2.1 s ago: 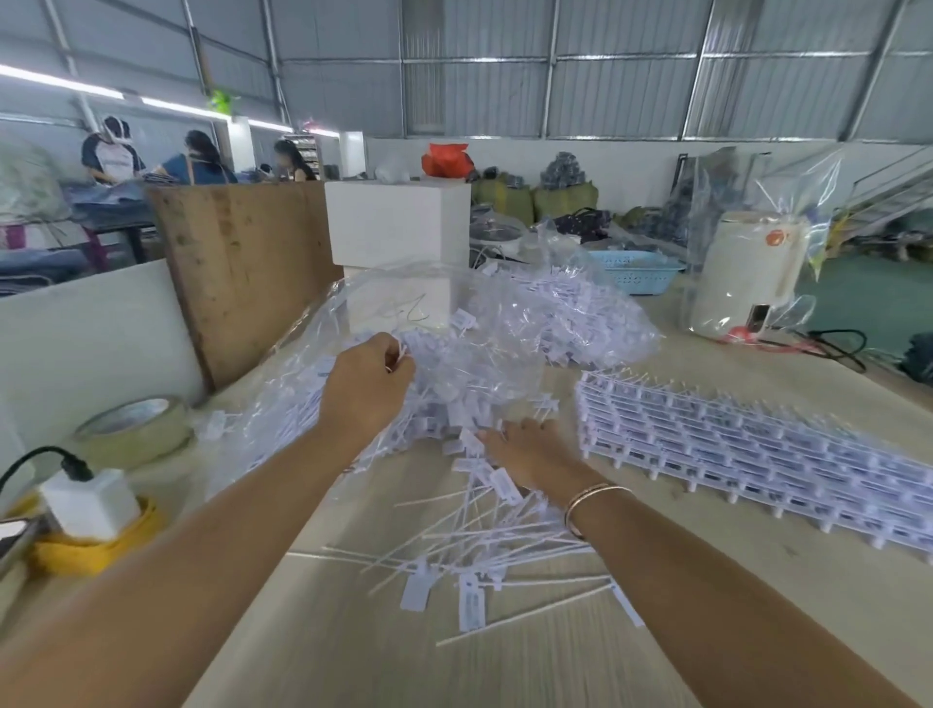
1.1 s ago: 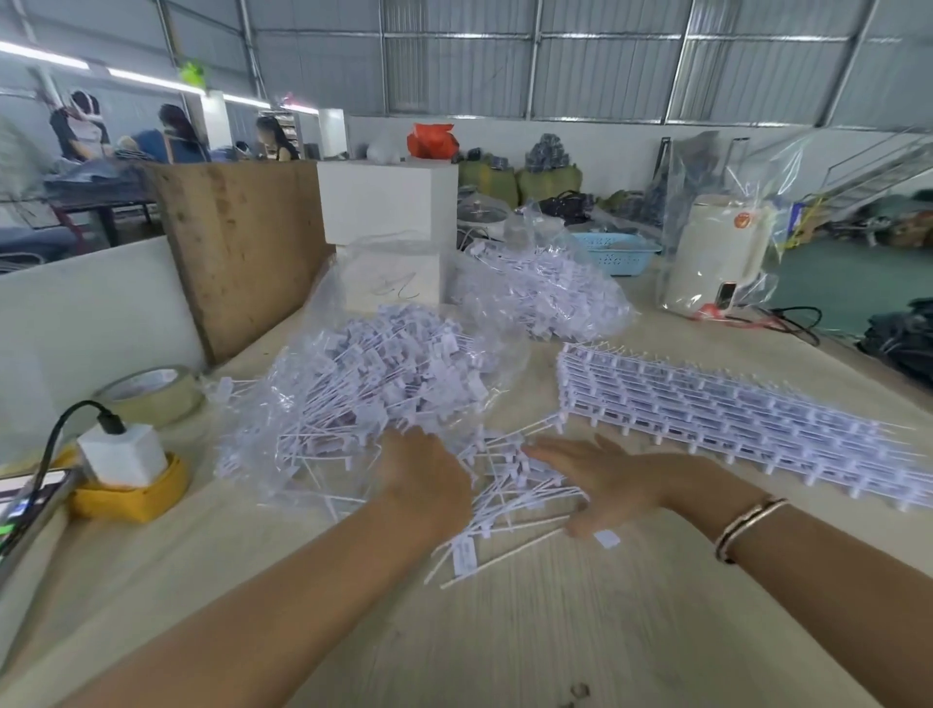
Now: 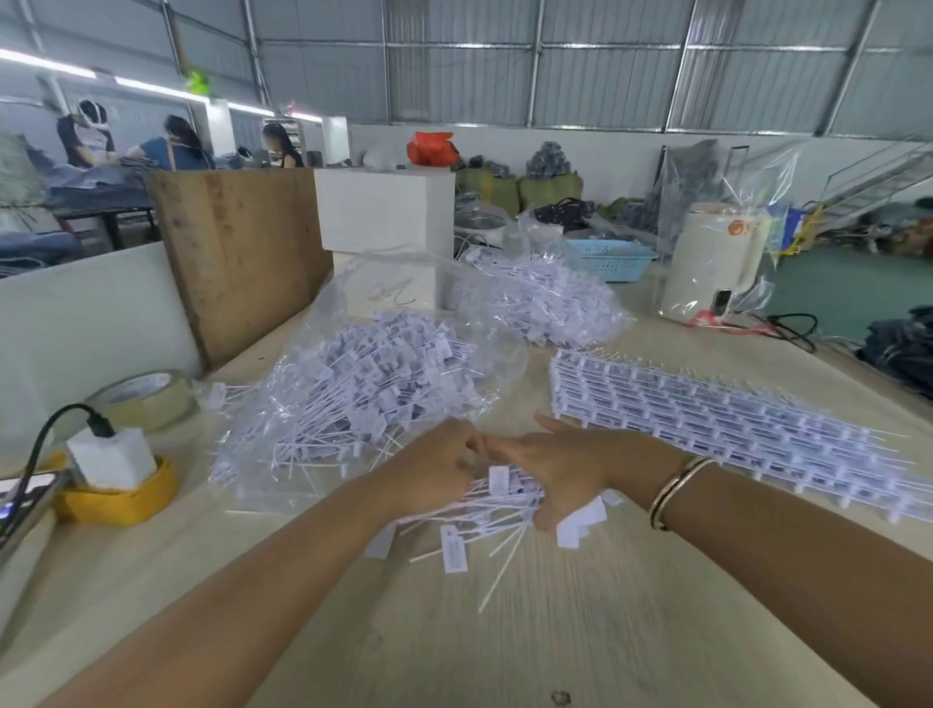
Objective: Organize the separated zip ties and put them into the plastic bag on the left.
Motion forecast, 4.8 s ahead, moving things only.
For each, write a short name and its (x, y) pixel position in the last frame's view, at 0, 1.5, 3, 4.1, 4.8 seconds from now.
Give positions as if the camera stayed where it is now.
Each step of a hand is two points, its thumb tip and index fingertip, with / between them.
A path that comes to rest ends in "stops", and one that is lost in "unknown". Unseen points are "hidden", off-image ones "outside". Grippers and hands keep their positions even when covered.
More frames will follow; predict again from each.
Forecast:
clear plastic bag of white zip ties: (367, 382) (367, 382) (367, 382) (376, 382) (346, 376)
large bunch of loose white zip ties: (493, 508) (532, 491) (486, 524) (550, 415) (405, 365)
left hand: (478, 463)/(490, 454) (503, 519)/(484, 489) (470, 530)/(488, 473) (392, 340)/(406, 340) (246, 334)/(285, 272)
right hand: (531, 526)/(472, 434) (562, 435)/(566, 424) (509, 482)/(480, 449) (564, 444)/(571, 430) (413, 378)/(408, 337)

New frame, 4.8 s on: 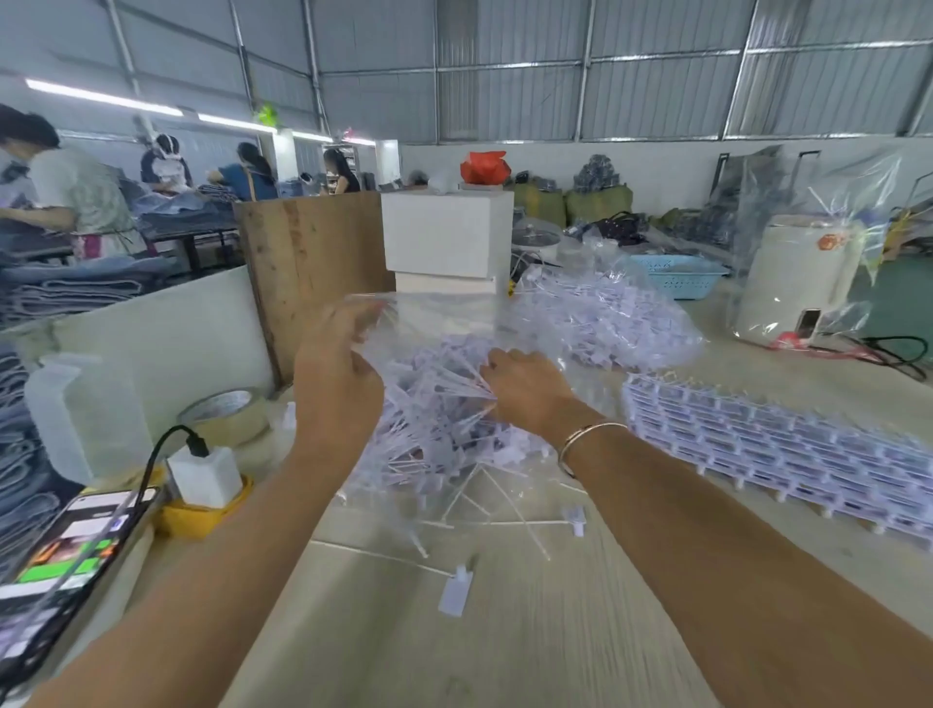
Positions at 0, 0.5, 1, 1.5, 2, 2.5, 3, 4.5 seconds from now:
clear plastic bag of white zip ties: (423, 406) (419, 415) (462, 405) (473, 391) (482, 386) (469, 434) (427, 417) (485, 392)
few stray white zip ties: (503, 528) (503, 528) (527, 548) (575, 542) (607, 518) hidden hidden hidden
left hand: (333, 365)/(370, 303) (492, 544)/(471, 478) (451, 425)/(437, 436) (434, 406)/(426, 414) (445, 395)/(435, 404) (431, 371)/(450, 342) (371, 321)/(386, 317) (411, 438)/(408, 406)
right hand: (482, 405)/(477, 363) (502, 425)/(493, 386) (510, 565)/(496, 561) (569, 537)/(545, 503) (625, 531)/(616, 498) (563, 377)/(570, 407) (498, 423)/(498, 408) (598, 294)/(606, 322)

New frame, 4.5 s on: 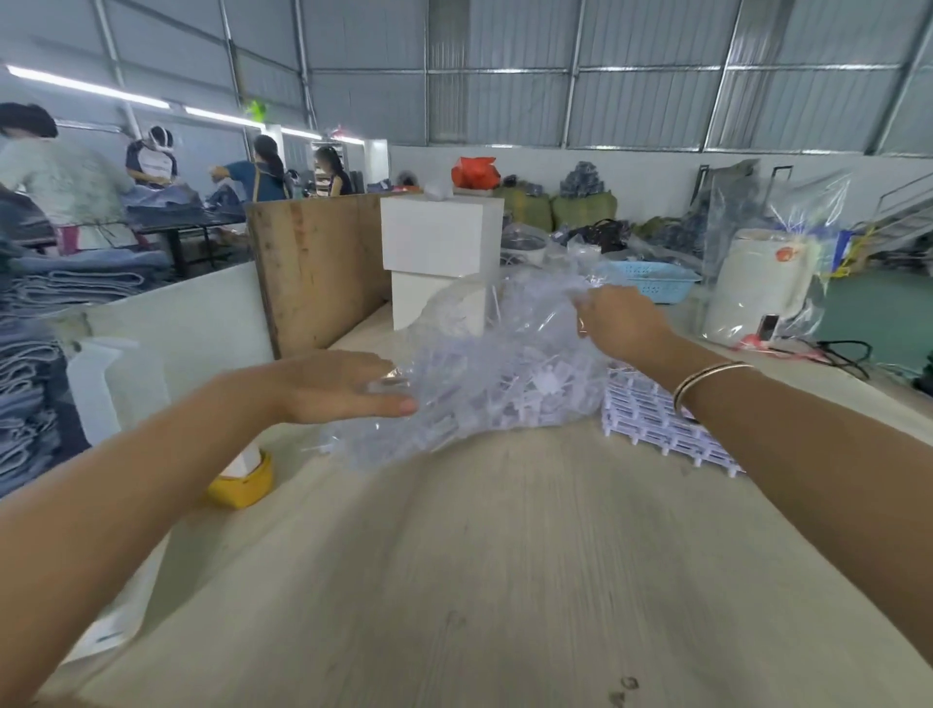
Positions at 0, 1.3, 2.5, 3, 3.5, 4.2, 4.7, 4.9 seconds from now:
clear plastic bag of white zip ties: (481, 377) (511, 401) (480, 361) (481, 429) (459, 427) (470, 432) (493, 422) (483, 420)
left hand: (424, 407)/(414, 388) (505, 394)/(461, 410) (388, 223)/(382, 253) (447, 390)/(438, 403) (457, 327)/(428, 321) (420, 467)/(418, 362) (452, 464)/(477, 326) (444, 448)/(438, 322)

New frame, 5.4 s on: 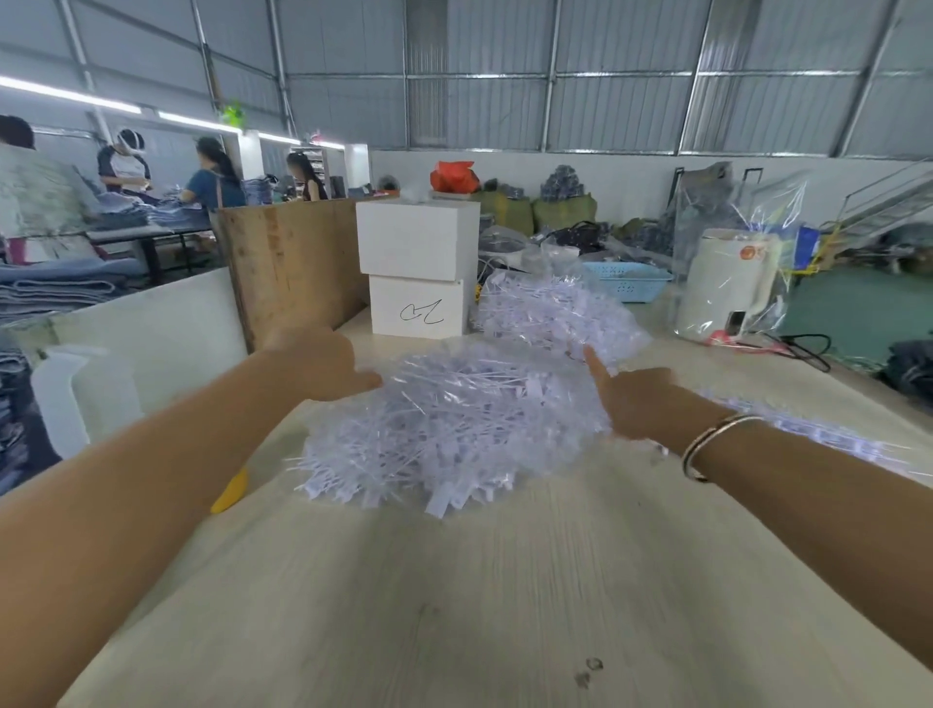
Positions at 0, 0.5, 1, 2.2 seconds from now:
clear plastic bag of white zip ties: (455, 423) (446, 419) (447, 367) (431, 376)
left hand: (386, 369)/(326, 385) (379, 345)/(326, 392) (343, 244)/(362, 260) (450, 426)/(442, 403)
right hand: (613, 419)/(583, 366) (574, 405)/(578, 352) (536, 287)/(528, 290) (489, 426)/(505, 388)

